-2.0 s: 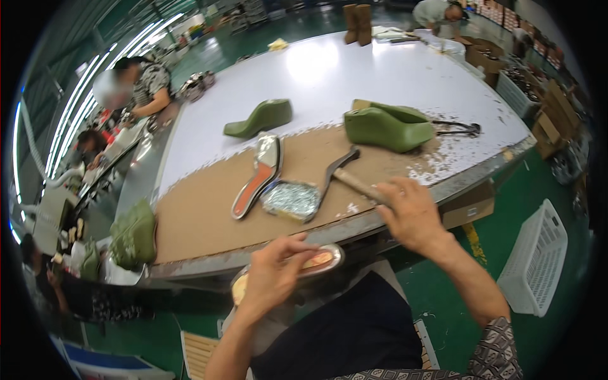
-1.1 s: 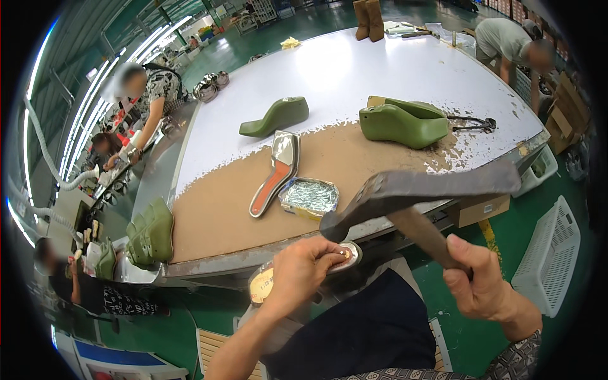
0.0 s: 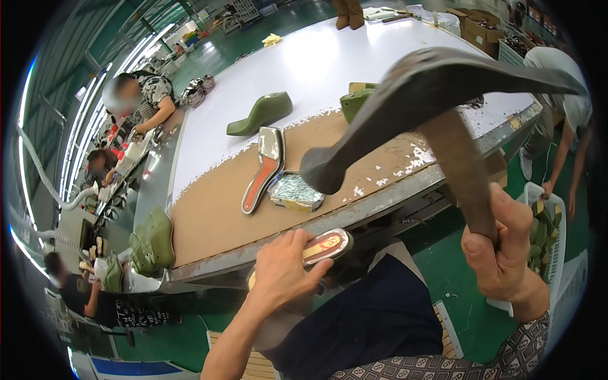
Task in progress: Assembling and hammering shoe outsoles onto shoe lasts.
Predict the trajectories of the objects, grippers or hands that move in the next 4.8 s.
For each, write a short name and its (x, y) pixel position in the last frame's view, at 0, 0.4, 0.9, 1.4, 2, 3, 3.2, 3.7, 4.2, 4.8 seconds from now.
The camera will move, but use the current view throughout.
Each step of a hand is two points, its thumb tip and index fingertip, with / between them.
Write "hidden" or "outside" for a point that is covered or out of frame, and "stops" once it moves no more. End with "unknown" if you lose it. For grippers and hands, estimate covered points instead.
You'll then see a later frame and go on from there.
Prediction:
cobbler's hammer with wooden handle: (447, 133) (469, 75) (401, 182) (362, 212) (395, 163) (407, 186) stops
green shoe last with insole: (318, 250) (316, 251) (317, 250) (318, 251) (325, 233) (174, 239) stops
green shoe last: (353, 106) (353, 106) (353, 106) (353, 106) (353, 106) (349, 119) (351, 114) (347, 125) (184, 278) (190, 305)
orange and silver insole: (265, 170) (265, 170) (265, 170) (265, 170) (265, 170) (277, 164) (266, 164) (280, 154) (276, 169) (269, 190)
left hand: (328, 263)/(310, 242) (328, 261)/(308, 242) (330, 260)/(310, 240) (330, 261)/(309, 242) (327, 247)/(302, 215) (260, 197)/(249, 188) (255, 177)/(242, 170) (270, 177)/(264, 178) (274, 190)/(258, 175) (244, 225)/(264, 199)
right hand: (447, 248)/(457, 198) (460, 223)/(472, 177) (425, 258)/(428, 216) (407, 263)/(401, 226) (433, 185)/(421, 171) (338, 128)/(348, 123) (360, 132)/(367, 106) (384, 124)/(376, 117) (389, 215)/(378, 157) (345, 268)/(335, 227)

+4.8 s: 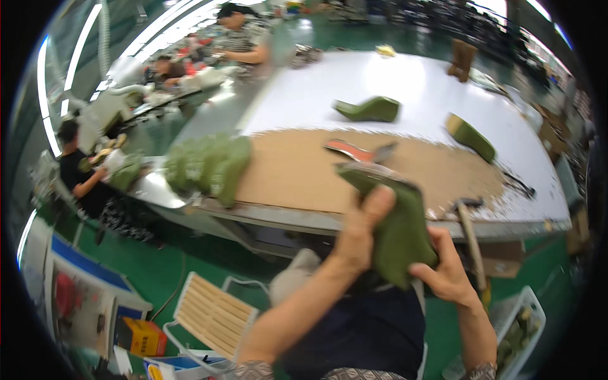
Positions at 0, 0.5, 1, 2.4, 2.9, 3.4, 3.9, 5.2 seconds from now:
cobbler's hammer with wooden handle: (467, 228) (467, 228) (467, 228) (468, 214) (482, 231) (486, 214) (462, 237) (446, 212)
green shoe last: (397, 226) (359, 269) (377, 261) (396, 258) stops
orange and silver insole: (375, 173) (355, 247) (371, 245) (387, 249) (388, 249) (379, 250) (377, 249) (382, 247)
left hand: (372, 188)/(385, 177) (324, 222)/(324, 207) (389, 180)/(389, 178) (402, 241)/(397, 239) (399, 243)/(394, 241) (391, 261)/(389, 231) (382, 264)/(385, 238) (386, 265)/(383, 239)
right hand: (411, 267)/(419, 229) (397, 265)/(396, 243) (402, 263)/(404, 242) (469, 250)/(474, 229) (485, 275)/(491, 245) (487, 274)/(497, 240) (481, 285)/(487, 252) (465, 272)/(472, 234)

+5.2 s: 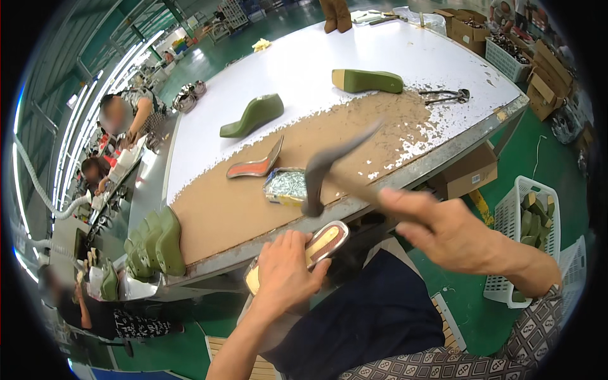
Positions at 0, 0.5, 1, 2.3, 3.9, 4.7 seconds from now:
cobbler's hammer with wooden handle: (350, 185) (362, 210) (388, 185) (395, 137) (380, 127) (380, 127)
green shoe last: (328, 258) (328, 258) (328, 258) (173, 214) (185, 239) (185, 239)
green shoe last with tan toe: (368, 81) (368, 81) (368, 81) (368, 81) (366, 83) (318, 129)
orange and silver insole: (257, 165) (257, 165) (257, 165) (257, 165) (257, 165) (217, 212)
left hand: (325, 263)/(307, 241) (326, 262)/(307, 240) (322, 263)/(307, 236) (159, 223)/(145, 220) (248, 149)/(247, 144) (214, 220)/(216, 220)
right hand: (404, 237)/(382, 199) (402, 244)/(389, 208) (406, 236)/(398, 201) (420, 161)/(411, 150) (388, 94)/(388, 75) (343, 136)/(337, 106)

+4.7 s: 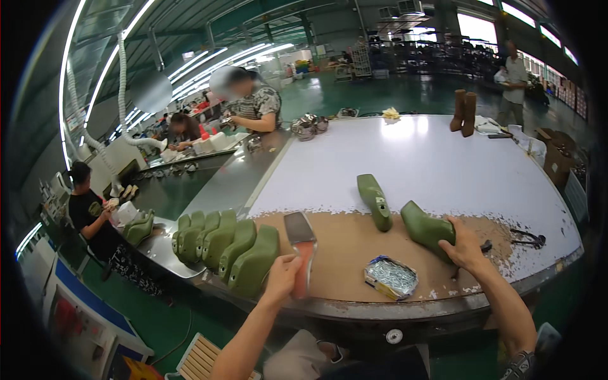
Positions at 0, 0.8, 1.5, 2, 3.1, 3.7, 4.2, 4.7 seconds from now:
green shoe last with tan toe: (428, 230) (352, 205) (381, 204) (384, 203) (458, 250) (357, 339) (355, 343) (344, 325)
orange and silver insole: (301, 252) (334, 239) (343, 242) (357, 226) hidden (360, 314) (356, 326) (339, 315)
bunch of green shoe lasts: (202, 237) (202, 237) (207, 231) (212, 225) (224, 240) stops
left hand: (297, 258)/(296, 257) (346, 275)/(340, 258) (225, 252)/(201, 248) (208, 239)/(186, 224) (441, 273)/(433, 243) (321, 295)/(318, 284) (394, 271)/(393, 266) (386, 262)/(383, 262)
right hand: (442, 245)/(450, 217) (367, 207)/(380, 197) (401, 207)/(409, 187) (365, 247)/(380, 225) (475, 262)/(452, 252) (402, 339)/(391, 307) (394, 335)/(388, 320) (376, 328)/(375, 316)

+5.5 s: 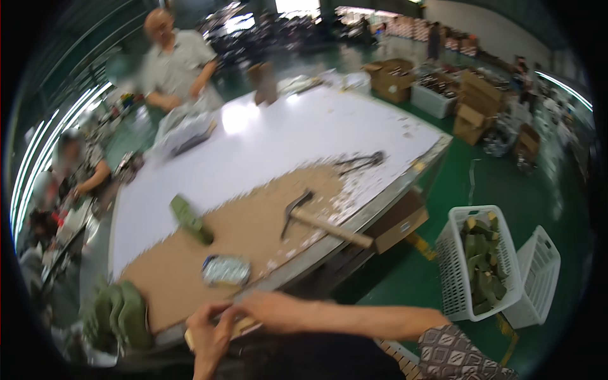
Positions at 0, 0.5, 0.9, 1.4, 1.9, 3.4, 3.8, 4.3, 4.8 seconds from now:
cobbler's hammer with wooden handle: (315, 221) (312, 214) (293, 257) (292, 279) (298, 281) (282, 294) (278, 297) (288, 218) (274, 197)
green shoe last with tan toe: (237, 337) (260, 326) (261, 326) (262, 328) (263, 326) (256, 327) (260, 322) (253, 320) (160, 266)
orange and silver insole: (239, 326) (258, 316) (256, 318) (255, 320) (250, 321) (250, 317) (254, 312) (251, 308) hidden
left hand: (232, 309)/(227, 306) (257, 308)/(255, 308) (259, 313)/(256, 310) (260, 326)/(243, 306) (258, 332)/(244, 310) (259, 330)/(241, 311) (260, 327)/(242, 308) (248, 326)/(231, 302) (180, 275)/(168, 283)
right hand: (256, 323)/(240, 308) (349, 234)/(334, 222) (344, 286)/(325, 262) (348, 312)/(330, 289) (348, 315)/(335, 289) (330, 322)/(318, 297) (330, 320)/(309, 304) (323, 230)/(306, 220) (309, 208)/(301, 203)

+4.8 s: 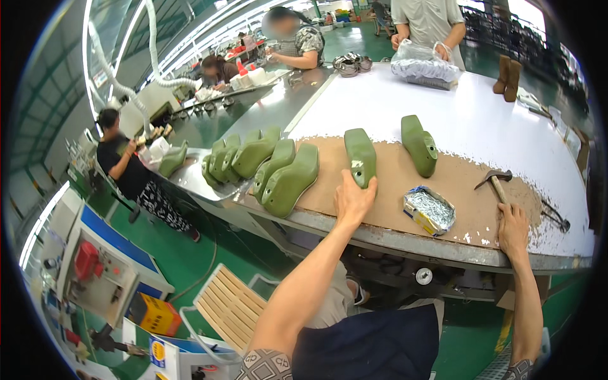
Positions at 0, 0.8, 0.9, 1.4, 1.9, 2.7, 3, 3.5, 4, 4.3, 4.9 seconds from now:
green shoe last: (419, 145) (419, 145) (419, 145) (419, 145) (419, 145) (415, 143) (409, 141) (425, 131) (412, 130) (432, 126) (420, 135)
left hand: (374, 178)/(352, 176) (326, 179)/(331, 182) (336, 182)/(340, 197) (374, 191)/(369, 204) (370, 209)/(363, 211) (418, 161)/(396, 142) (414, 150)/(400, 133) (419, 151)/(419, 144) (408, 149)/(408, 144) (429, 156)/(418, 129) (416, 150)/(412, 149)
right hand: (506, 215)/(504, 205) (502, 196)/(500, 191) (503, 195)/(501, 190) (508, 192)/(507, 185) (504, 211)/(507, 203) (486, 217)/(492, 210) (483, 218)/(491, 211) (476, 215)/(482, 209) stops

